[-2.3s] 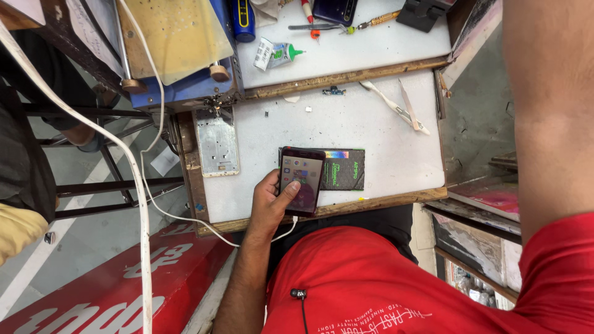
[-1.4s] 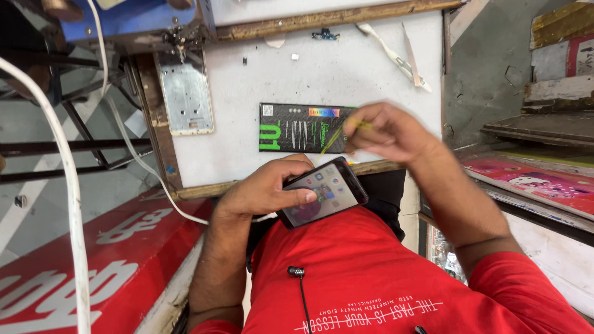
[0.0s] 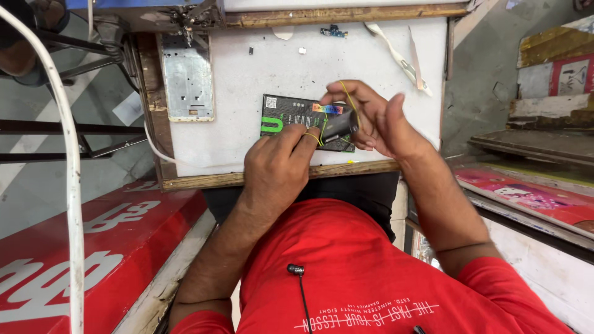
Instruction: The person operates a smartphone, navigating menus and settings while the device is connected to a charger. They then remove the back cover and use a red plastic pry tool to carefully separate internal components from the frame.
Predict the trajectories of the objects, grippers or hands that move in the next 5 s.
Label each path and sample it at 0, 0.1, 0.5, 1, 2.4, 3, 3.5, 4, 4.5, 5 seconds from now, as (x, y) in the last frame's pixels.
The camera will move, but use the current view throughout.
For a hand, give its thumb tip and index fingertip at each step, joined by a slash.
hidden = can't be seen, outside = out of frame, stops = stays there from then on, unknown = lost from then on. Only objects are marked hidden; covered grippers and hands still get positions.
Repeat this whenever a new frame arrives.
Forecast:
black smartphone with lit screen: (332, 131) (326, 130) (273, 123) (252, 135) outside hidden hidden hidden hidden hidden
yellow rubber band: (327, 128) (319, 133) (273, 117) (251, 124) outside hidden hidden hidden hidden hidden
thin white charging cable: (158, 153) (159, 157) (154, 163) (147, 165) (80, 149) (86, 105) (91, 59) stops
black and green screen protector pack: (304, 119) (304, 119) (304, 119) (304, 119) (304, 119) (304, 119) (304, 119) (265, 62) (274, 64) (274, 64)
purple smartphone body: hidden hidden hidden hidden outside outside outside (361, 90) (339, 107) (371, 118)
small brown and black brush: hidden hidden hidden hidden hidden hidden hidden (320, 98) (311, 118) hidden
left hand: (308, 141)/(313, 130) (308, 138)/(310, 127) (269, 133)/(265, 117) (243, 138)/(250, 121) outside unknown
right hand: (408, 92)/(333, 94) (376, 136)/(327, 118) (308, 118)/(313, 108) (288, 126)/(287, 118) outside unknown

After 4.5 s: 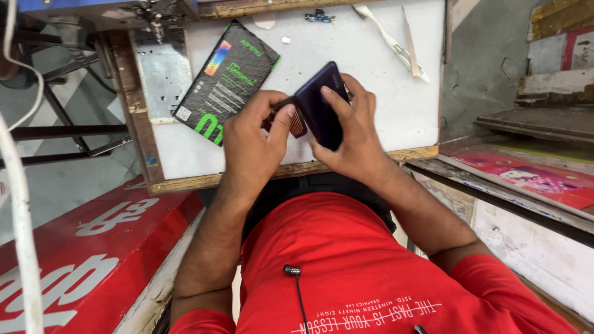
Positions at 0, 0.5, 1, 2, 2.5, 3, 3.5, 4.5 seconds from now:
purple smartphone body: (321, 105) (353, 118) (377, 130) (381, 101) (364, 97) (311, 106) (251, 87) (351, 127)
dark phone back cover: hidden hidden hidden (393, 129) (390, 118) (364, 91) (404, 78) (331, 49)
small brown and black brush: (291, 119) hidden hidden hidden (183, 45) stops
left hand: (291, 106)/(284, 97) (327, 142)/(334, 128) (348, 151)/(360, 135) (308, 121)/(311, 113) (352, 119)/(346, 92) (309, 121)/(316, 109) (252, 113)/(254, 100) (321, 58)/(342, 39)
right hand: (314, 139)/(324, 87) (318, 135)/(355, 117) (351, 150)/(383, 133) (399, 138)/(417, 90) (406, 114)/(405, 49) (381, 90)/(364, 73) (420, 80)/(413, 59) (394, 124)/(386, 111)

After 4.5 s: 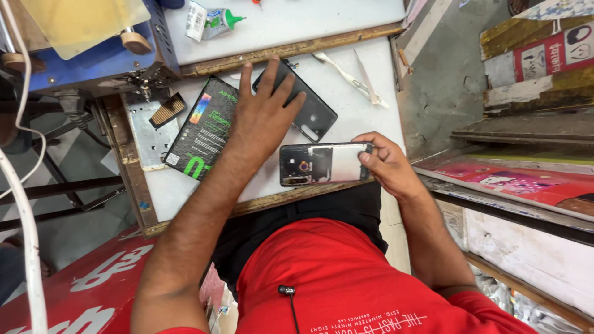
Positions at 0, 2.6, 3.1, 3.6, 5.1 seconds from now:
purple smartphone body: (326, 163) (285, 159) stops
dark phone back cover: (297, 100) (284, 105) stops
red screwdriver-like tool: hidden hidden (226, 44) (209, 179) hidden
right hand: (362, 156)/(354, 145) (334, 145)/(335, 148) (337, 141)/(333, 137) (405, 268)/(407, 268) (281, 186)/(276, 177)

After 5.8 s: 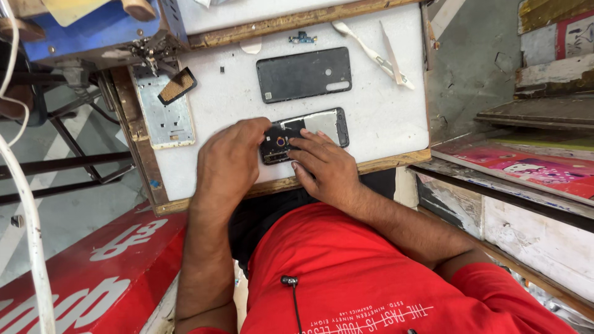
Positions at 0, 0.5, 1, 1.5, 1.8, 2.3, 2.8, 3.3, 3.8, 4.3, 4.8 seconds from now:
red screwdriver-like tool: hidden (241, 127) (249, 132) (251, 132) (249, 125) (247, 126) (231, 139) (236, 138) (252, 133) (238, 142) (265, 138)
left hand: (266, 127)/(261, 118) (258, 122)/(236, 116) (259, 135)/(251, 123) (260, 126)/(247, 117) (261, 126)/(248, 109) (262, 126)/(246, 109) (247, 133)/(218, 114) (250, 134)/(228, 117) (260, 135)/(245, 124) (253, 139)/(230, 124) (278, 137)/(262, 117)
right hand: (296, 164)/(292, 152) (294, 160)/(290, 151) (283, 151)/(278, 141) (283, 141)/(278, 133) (281, 141)/(274, 127) (275, 141)/(272, 125) (278, 140)/(275, 124) (283, 138)/(277, 128) (289, 131)/(281, 124) (293, 129)/(283, 120) (306, 124)/(291, 114)

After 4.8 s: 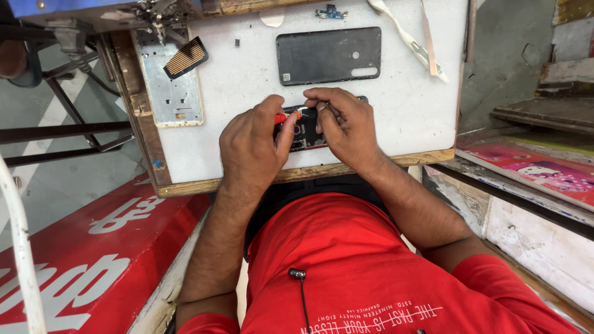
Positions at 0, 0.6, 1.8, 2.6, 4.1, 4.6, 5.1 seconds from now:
red screwdriver-like tool: (281, 118) hidden hidden (252, 128) hidden hidden hidden
left hand: (295, 118)/(281, 94) (300, 120)/(300, 101) (300, 114)/(293, 98) (268, 121)/(248, 109) (274, 116)/(276, 110) (285, 113)/(278, 106) (273, 125)/(276, 109)
right hand: (325, 106)/(310, 93) (323, 117)/(318, 98) (311, 124)/(309, 112) (311, 121)/(307, 108) (316, 137)/(311, 116) (315, 155)/(309, 142) (315, 158)/(310, 146)

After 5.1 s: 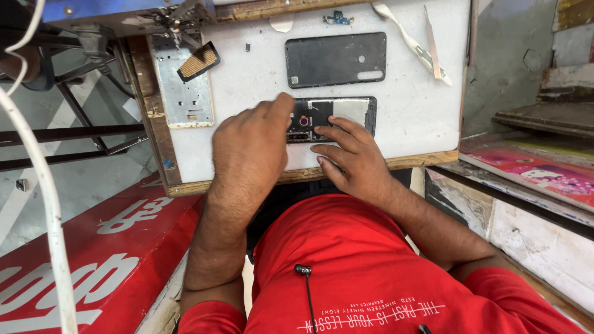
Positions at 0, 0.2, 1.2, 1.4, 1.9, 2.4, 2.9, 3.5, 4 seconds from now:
red screwdriver-like tool: hidden hidden hidden (282, 109) (279, 112) (276, 115) (273, 118) (289, 118) (292, 117)
left hand: (282, 128)/(285, 112) (286, 123)/(283, 108) (304, 119)/(296, 102) (299, 111)/(285, 82) (301, 118)/(292, 108) (293, 121)/(294, 102) (290, 110)/(270, 98) (292, 121)/(284, 108) (295, 119)/(285, 102)

